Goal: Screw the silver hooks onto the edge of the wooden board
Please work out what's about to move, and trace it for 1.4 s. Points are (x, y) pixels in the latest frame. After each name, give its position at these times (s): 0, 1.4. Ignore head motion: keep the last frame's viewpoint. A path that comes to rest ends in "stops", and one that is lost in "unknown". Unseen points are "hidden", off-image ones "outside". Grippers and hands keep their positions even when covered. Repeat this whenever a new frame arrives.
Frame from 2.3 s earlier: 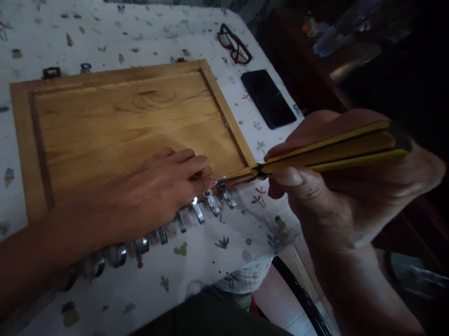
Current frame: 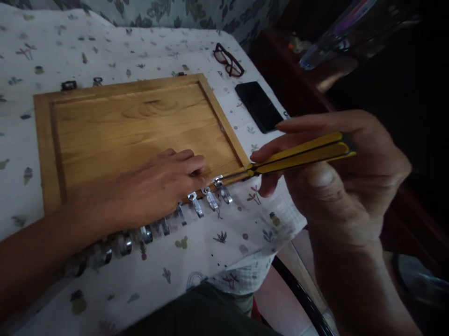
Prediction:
yellow and black screwdriver: (295, 157) (333, 158)

